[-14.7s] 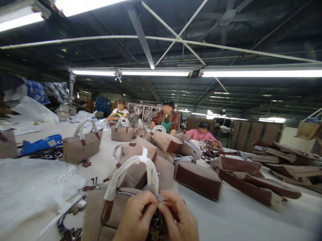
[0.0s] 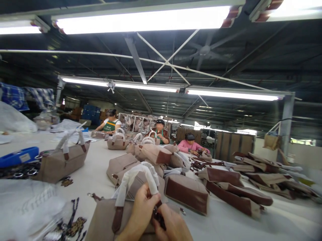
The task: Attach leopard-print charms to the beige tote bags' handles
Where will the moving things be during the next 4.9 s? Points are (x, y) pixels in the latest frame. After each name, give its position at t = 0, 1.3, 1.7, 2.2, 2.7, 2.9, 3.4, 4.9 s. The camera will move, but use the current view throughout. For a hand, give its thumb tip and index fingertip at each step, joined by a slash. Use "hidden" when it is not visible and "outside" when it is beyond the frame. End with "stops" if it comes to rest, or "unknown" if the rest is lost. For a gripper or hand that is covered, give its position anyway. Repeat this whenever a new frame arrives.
beige tote bag with white-wrapped handles: (126, 220) (125, 222) (125, 229) (123, 227) (123, 229) (123, 229) (124, 229) (124, 223)
left hand: (160, 195)/(159, 188) (154, 193)/(153, 193) (152, 193)/(153, 194) (151, 194)/(153, 193) (152, 197)/(153, 196) (152, 198)/(154, 198) (151, 199)/(149, 205) (148, 197)/(145, 195)
right hand: (161, 220)/(157, 217) (156, 221)/(150, 217) (155, 229)/(151, 222) (150, 225)/(147, 215) (151, 223)/(148, 220) (155, 222)/(151, 219) (152, 216)/(149, 216) (157, 205)/(156, 205)

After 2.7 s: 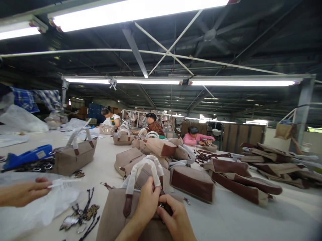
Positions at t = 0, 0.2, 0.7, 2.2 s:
left hand: (157, 186)/(159, 186) (158, 187)/(160, 188) (156, 189)/(155, 193) (154, 187)/(151, 185)
right hand: (158, 210)/(154, 207) (161, 208)/(157, 206) (158, 204)/(156, 203) (163, 194)/(161, 194)

